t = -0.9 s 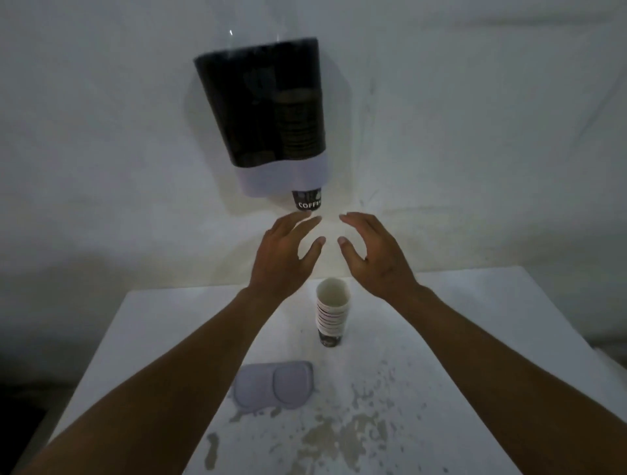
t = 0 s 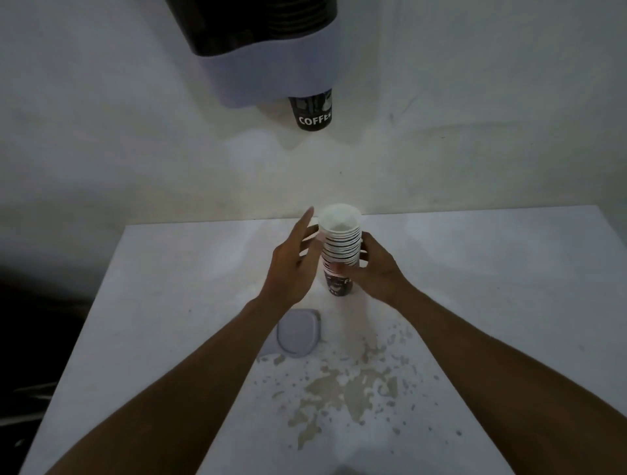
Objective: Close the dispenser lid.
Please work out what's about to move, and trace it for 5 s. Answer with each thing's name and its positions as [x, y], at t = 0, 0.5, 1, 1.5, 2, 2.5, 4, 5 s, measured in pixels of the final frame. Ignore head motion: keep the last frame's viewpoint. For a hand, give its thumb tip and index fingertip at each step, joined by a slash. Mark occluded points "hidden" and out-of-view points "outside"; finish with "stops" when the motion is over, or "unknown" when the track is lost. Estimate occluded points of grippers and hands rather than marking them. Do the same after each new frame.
stack of paper coffee cups: [340, 250] [322, 212] [156, 11] hidden outside outside [221, 27] [221, 27]
left hand: [318, 235]/[310, 208] [327, 252]/[308, 207] [208, 76]/[165, 6] unknown
right hand: [330, 266]/[345, 237] [312, 215]/[323, 188] outside outside outside outside outside [296, 126]/[320, 89]

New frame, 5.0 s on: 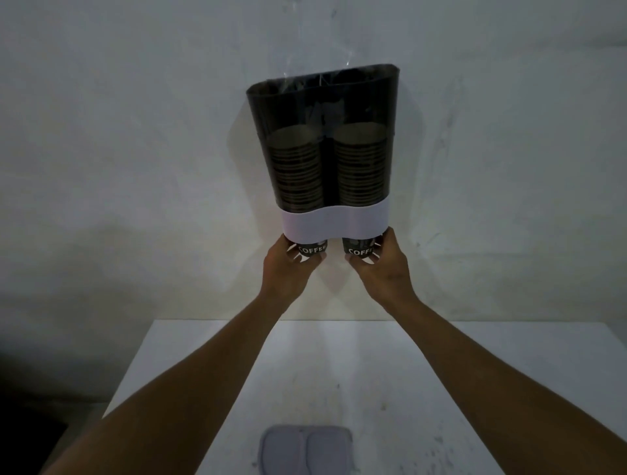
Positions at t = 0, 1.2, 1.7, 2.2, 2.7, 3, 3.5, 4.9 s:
lavender dispenser lid: [306, 451] [306, 451] [306, 451] [306, 451] [307, 451] [308, 399] [308, 253] [320, 75]
left hand: [324, 253]/[308, 231] [321, 257]/[301, 231] [319, 317]/[289, 281] [310, 455]/[298, 407] outside/[291, 433] [298, 437]/[288, 374] [297, 305]/[277, 223] [301, 105]/[293, 77]
right hand: [346, 255]/[367, 229] [345, 255]/[368, 231] [350, 289]/[380, 256] [321, 444]/[323, 408] outside/[325, 424] [317, 445]/[330, 375] [324, 314]/[341, 222] [347, 97]/[341, 79]

